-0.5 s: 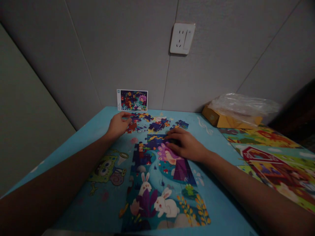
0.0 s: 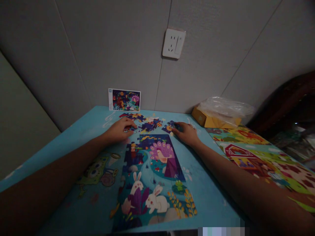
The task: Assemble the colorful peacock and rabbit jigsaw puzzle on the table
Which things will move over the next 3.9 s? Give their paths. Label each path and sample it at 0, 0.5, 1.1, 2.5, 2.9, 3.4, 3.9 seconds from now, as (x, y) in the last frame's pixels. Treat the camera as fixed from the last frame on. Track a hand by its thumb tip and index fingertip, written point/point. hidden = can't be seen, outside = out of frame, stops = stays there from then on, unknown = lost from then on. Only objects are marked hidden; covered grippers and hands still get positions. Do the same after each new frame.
left hand: (133, 132)/(136, 129) (143, 150)/(146, 144) (145, 158)/(149, 153) (145, 148)/(148, 146) (112, 117)/(116, 114) (127, 131)/(121, 127) (121, 124)/(123, 122)
right hand: (172, 128)/(174, 124) (171, 126)/(169, 125) (158, 138)/(156, 137) (156, 142)/(154, 140) stops

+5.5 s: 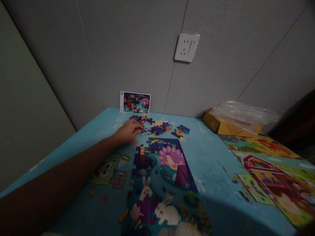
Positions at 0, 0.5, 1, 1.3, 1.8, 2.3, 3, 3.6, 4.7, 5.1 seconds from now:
left hand: (140, 131)/(144, 130) (140, 131)/(144, 130) (140, 131)/(144, 130) (140, 131)/(143, 129) (140, 131)/(141, 126) (141, 128)/(138, 122) (141, 130)/(139, 124) (142, 130)/(141, 124) (143, 123)/(144, 118) (136, 122)/(139, 115)

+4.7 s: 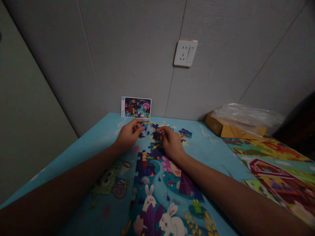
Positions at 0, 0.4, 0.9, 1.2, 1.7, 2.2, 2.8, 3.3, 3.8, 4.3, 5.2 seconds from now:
left hand: (145, 128)/(146, 122) (138, 126)/(140, 119) (141, 130)/(144, 124) (147, 141)/(149, 135) (146, 135)/(146, 133) (139, 123)/(138, 129) (141, 134)/(142, 130) stops
right hand: (161, 133)/(157, 135) (169, 137)/(165, 126) (169, 138)/(163, 129) (168, 138)/(161, 131) (174, 133)/(169, 133) (183, 128)/(179, 127) (170, 133)/(167, 127) (170, 133)/(167, 128) (164, 134)/(161, 133) (164, 133)/(162, 132) (165, 133)/(163, 130)

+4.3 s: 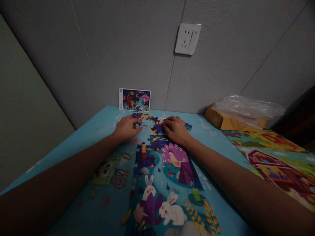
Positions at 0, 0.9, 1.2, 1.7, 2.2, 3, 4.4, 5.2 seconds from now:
dark purple puzzle piece: hidden hidden hidden (162, 125) (162, 125) (161, 124) (151, 125) (149, 124)
left hand: (141, 128)/(141, 124) (141, 128)/(140, 124) (141, 128)/(140, 124) (141, 128)/(141, 124) (141, 128)/(141, 124) (141, 128)/(141, 124) (149, 129)/(149, 122) (150, 133)/(149, 119)
right hand: (164, 126)/(161, 125) (164, 126)/(162, 123) (168, 124)/(164, 122) (174, 125)/(164, 115) (174, 126)/(163, 120) (164, 126)/(163, 119) (156, 129)/(155, 113) (157, 128)/(153, 115)

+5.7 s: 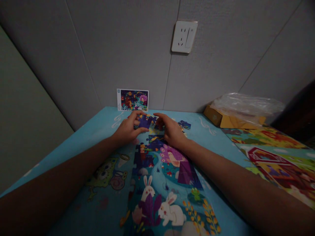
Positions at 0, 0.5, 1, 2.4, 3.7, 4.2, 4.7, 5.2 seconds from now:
dark purple puzzle piece: (145, 122) (143, 121) (142, 123) (141, 133) hidden hidden hidden hidden
red and pink patterned puzzle piece: hidden hidden hidden hidden (160, 123) (158, 123) (153, 123) (142, 120)
left hand: (148, 130)/(144, 115) (144, 127)/(143, 115) (139, 122)/(143, 116) (145, 127)/(146, 124) (148, 127)/(149, 123) (145, 122)/(143, 119) (147, 123)/(146, 120) (146, 123)/(144, 118)
right hand: (165, 133)/(152, 116) (167, 130)/(157, 114) (169, 126)/(163, 113) (158, 124)/(157, 114) (165, 121)/(160, 118) (163, 128)/(161, 121) (155, 125)/(155, 124) (167, 122)/(170, 117)

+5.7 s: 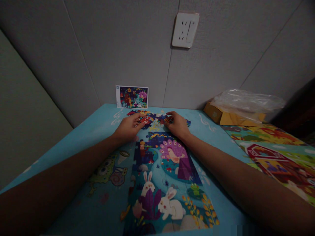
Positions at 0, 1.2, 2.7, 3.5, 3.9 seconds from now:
red and pink patterned puzzle piece: (146, 121) (144, 123) (146, 121) (173, 109) (170, 116)
blue and orange puzzle piece: (165, 121) (151, 122) (156, 121) (170, 113) (170, 120)
right hand: (166, 122)/(166, 115) (154, 126)/(150, 117) (156, 124)/(155, 114) (171, 112)/(172, 110) (176, 112)/(175, 113)

